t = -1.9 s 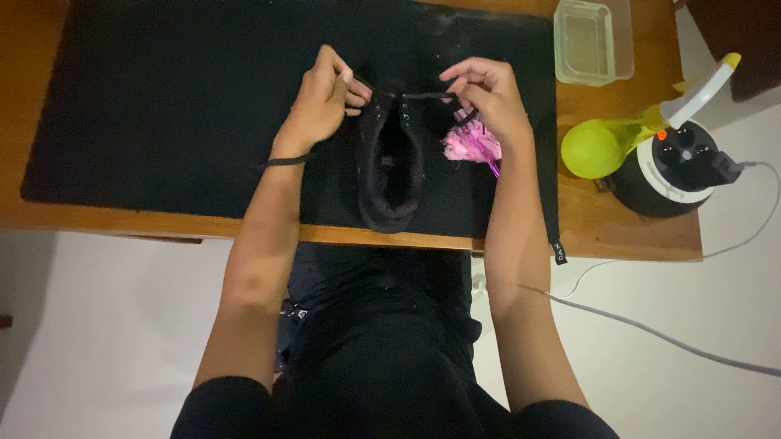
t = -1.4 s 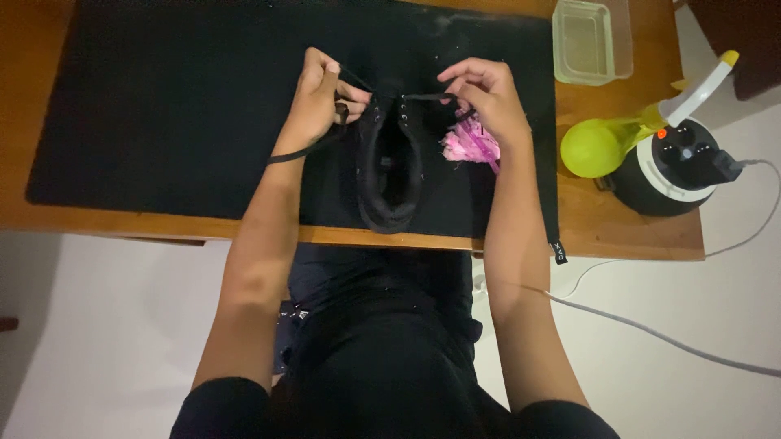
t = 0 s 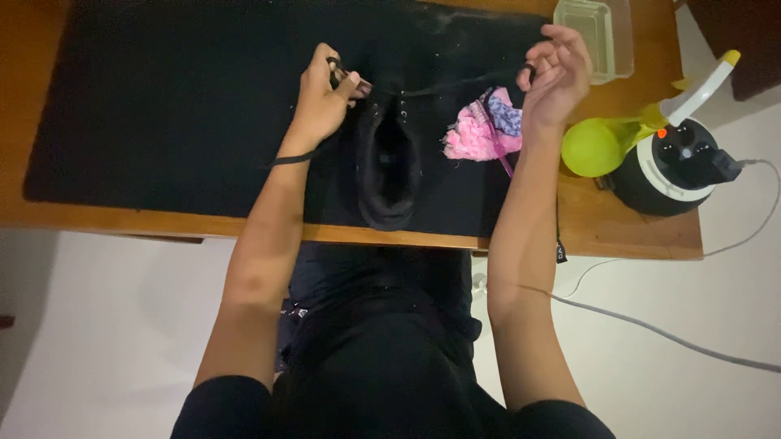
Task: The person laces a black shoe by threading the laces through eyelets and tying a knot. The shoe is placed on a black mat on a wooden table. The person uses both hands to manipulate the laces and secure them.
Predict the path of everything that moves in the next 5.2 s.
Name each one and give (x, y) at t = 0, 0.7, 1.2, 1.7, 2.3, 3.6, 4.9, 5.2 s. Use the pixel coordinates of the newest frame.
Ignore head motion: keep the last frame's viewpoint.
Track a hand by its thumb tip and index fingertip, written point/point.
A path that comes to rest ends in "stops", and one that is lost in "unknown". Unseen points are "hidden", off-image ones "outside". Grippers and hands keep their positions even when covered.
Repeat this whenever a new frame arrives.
left hand: (354, 73)/(341, 70) (323, 49)/(324, 59) (237, 35)/(268, 28) (303, 55)/(334, 51) (398, 134)/(399, 99) (246, 53)/(237, 41) (313, 55)/(309, 32) (375, 93)/(382, 75)
right hand: (566, 50)/(544, 32) (522, 48)/(512, 39) (518, 43)/(502, 31) (427, 92)/(412, 91) (441, 84)/(419, 91) (512, 45)/(522, 44) (624, 52)/(543, 4) (617, 49)/(538, 4)

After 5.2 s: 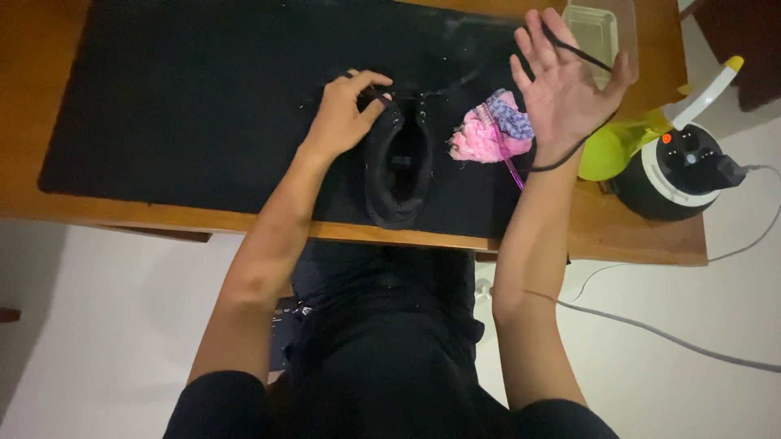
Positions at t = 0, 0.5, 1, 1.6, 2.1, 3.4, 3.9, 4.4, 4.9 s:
left hand: (385, 99)/(392, 81) (356, 91)/(358, 87) (369, 75)/(347, 70) (366, 86)/(341, 66) (299, 58)/(300, 55) (491, 157)/(475, 165) (439, 24)/(423, 53) (442, 55)/(419, 82) (430, 53)/(425, 74)
right hand: (624, 59)/(546, 15) (573, 56)/(506, 21) (574, 55)/(511, 19) (577, 56)/(516, 18) (592, 52)/(552, 25) (548, 40)/(557, 10) (526, 63)/(520, 42) (434, 79)/(429, 80) (433, 92)/(431, 95)

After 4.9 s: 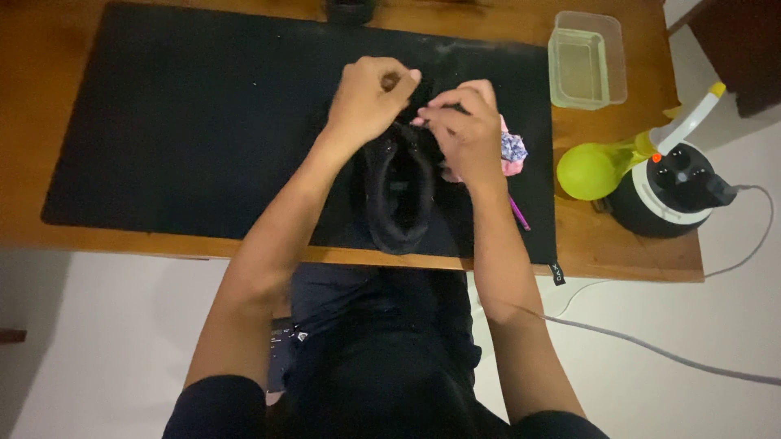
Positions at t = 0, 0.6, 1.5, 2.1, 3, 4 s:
black shoelace: (410, 115) (409, 124) (396, 130) (395, 130) (384, 126) (371, 140)
left hand: (417, 73)/(414, 92) (381, 108)/(384, 120) (375, 155)/(386, 134) (379, 153)/(388, 134) (361, 109)/(363, 115) (356, 146)/(360, 142)
right hand: (421, 110)/(420, 113) (462, 92)/(450, 82) (399, 135)/(403, 124) (400, 135)/(406, 132) (394, 135)/(400, 134) (391, 156)/(383, 149)

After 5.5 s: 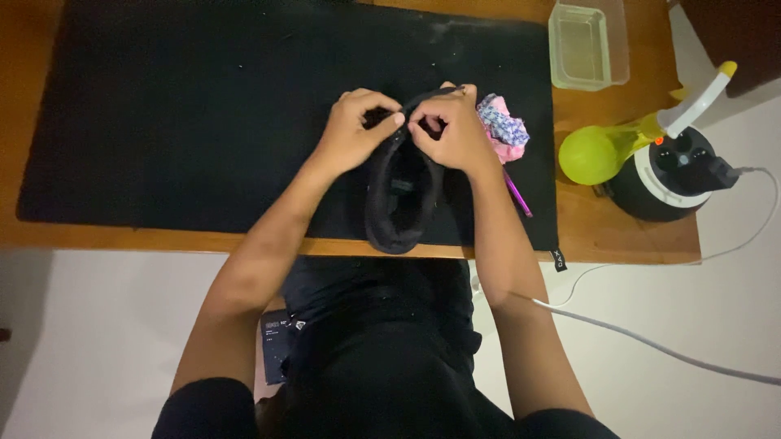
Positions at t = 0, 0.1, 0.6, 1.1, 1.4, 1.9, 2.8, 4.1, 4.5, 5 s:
black shoelace: (408, 109) (407, 107) (379, 119) (381, 123) (384, 119) (382, 122) (390, 120) (404, 122) (433, 124) (434, 132)
left hand: (402, 117)/(402, 113) (401, 117)/(400, 115) (215, 41)/(215, 60) (333, 117)/(320, 109) (315, 95)/(285, 114) (248, 82)/(223, 100) (216, 62)/(199, 72) outside (427, 111)/(431, 105) (423, 133)/(424, 120)
right hand: (410, 122)/(416, 135) (410, 125)/(414, 133) (406, 131)/(422, 140) (406, 130)/(423, 137) (405, 135)/(423, 138) (400, 141)/(410, 134) (431, 128)/(421, 115) (423, 143)/(443, 126) (445, 137)/(448, 131) (452, 138)/(455, 127)

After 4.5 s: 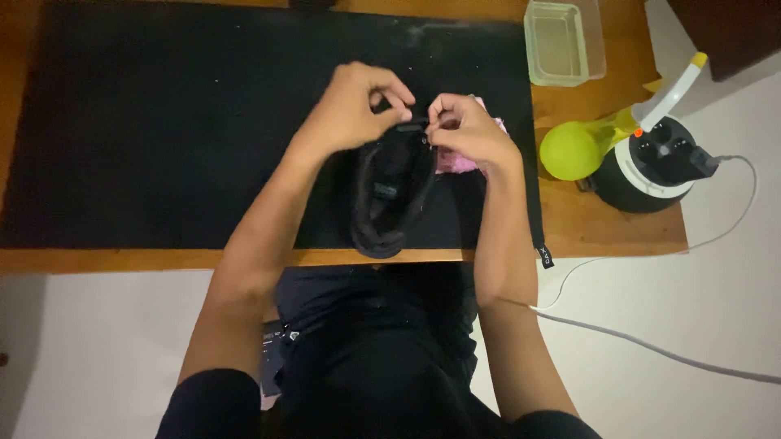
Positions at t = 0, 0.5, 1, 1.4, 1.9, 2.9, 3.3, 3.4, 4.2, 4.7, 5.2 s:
left hand: (408, 110)/(412, 104) (406, 132)/(406, 120) (409, 136)/(405, 126) (407, 132)/(401, 125) (408, 134)/(402, 127) (415, 136)/(413, 129) (414, 134)/(414, 120) (413, 132)/(414, 113) (395, 127)/(416, 111) (393, 127)/(411, 108) (393, 128)/(372, 97)
right hand: (429, 136)/(432, 129) (436, 136)/(439, 124) (432, 134)/(437, 125) (434, 133)/(439, 123) (433, 134)/(438, 124) (422, 130)/(431, 120) (437, 125)/(449, 114) (455, 109)/(468, 104) (432, 135)/(439, 133) (537, 64)/(545, 61) (421, 132)/(424, 130)

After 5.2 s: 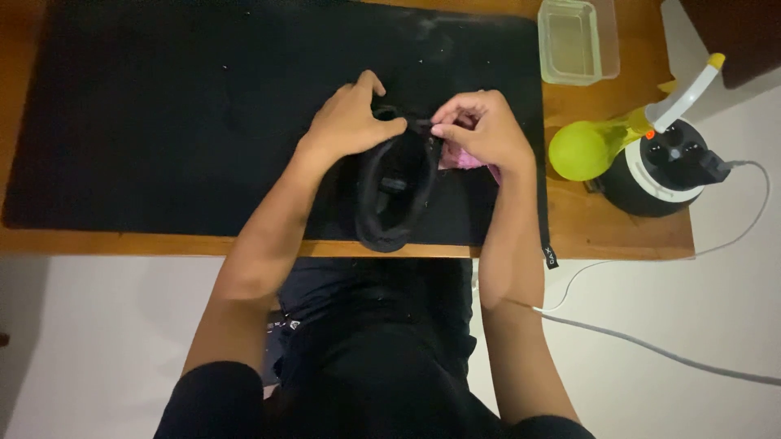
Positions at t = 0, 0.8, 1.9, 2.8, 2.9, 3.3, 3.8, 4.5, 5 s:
black shoelace: (420, 122) (414, 117) (410, 122) (393, 129) (392, 130) (393, 130) (393, 132) (379, 120) (385, 128)
left hand: (403, 125)/(383, 93) (397, 114)/(380, 122) (368, 78)/(362, 76) (389, 133)/(389, 134) (384, 131)/(389, 133) (388, 132)/(388, 136) (392, 125)/(390, 135) (347, 60)/(344, 71) (370, 129)/(358, 147)
right hand: (431, 130)/(434, 128) (528, 70)/(536, 57) (500, 114)/(499, 87) (397, 131)/(415, 106) (396, 133)/(414, 108) (396, 135)/(414, 111) (398, 136)/(416, 118) (394, 136)/(408, 119) (393, 135)/(409, 123)

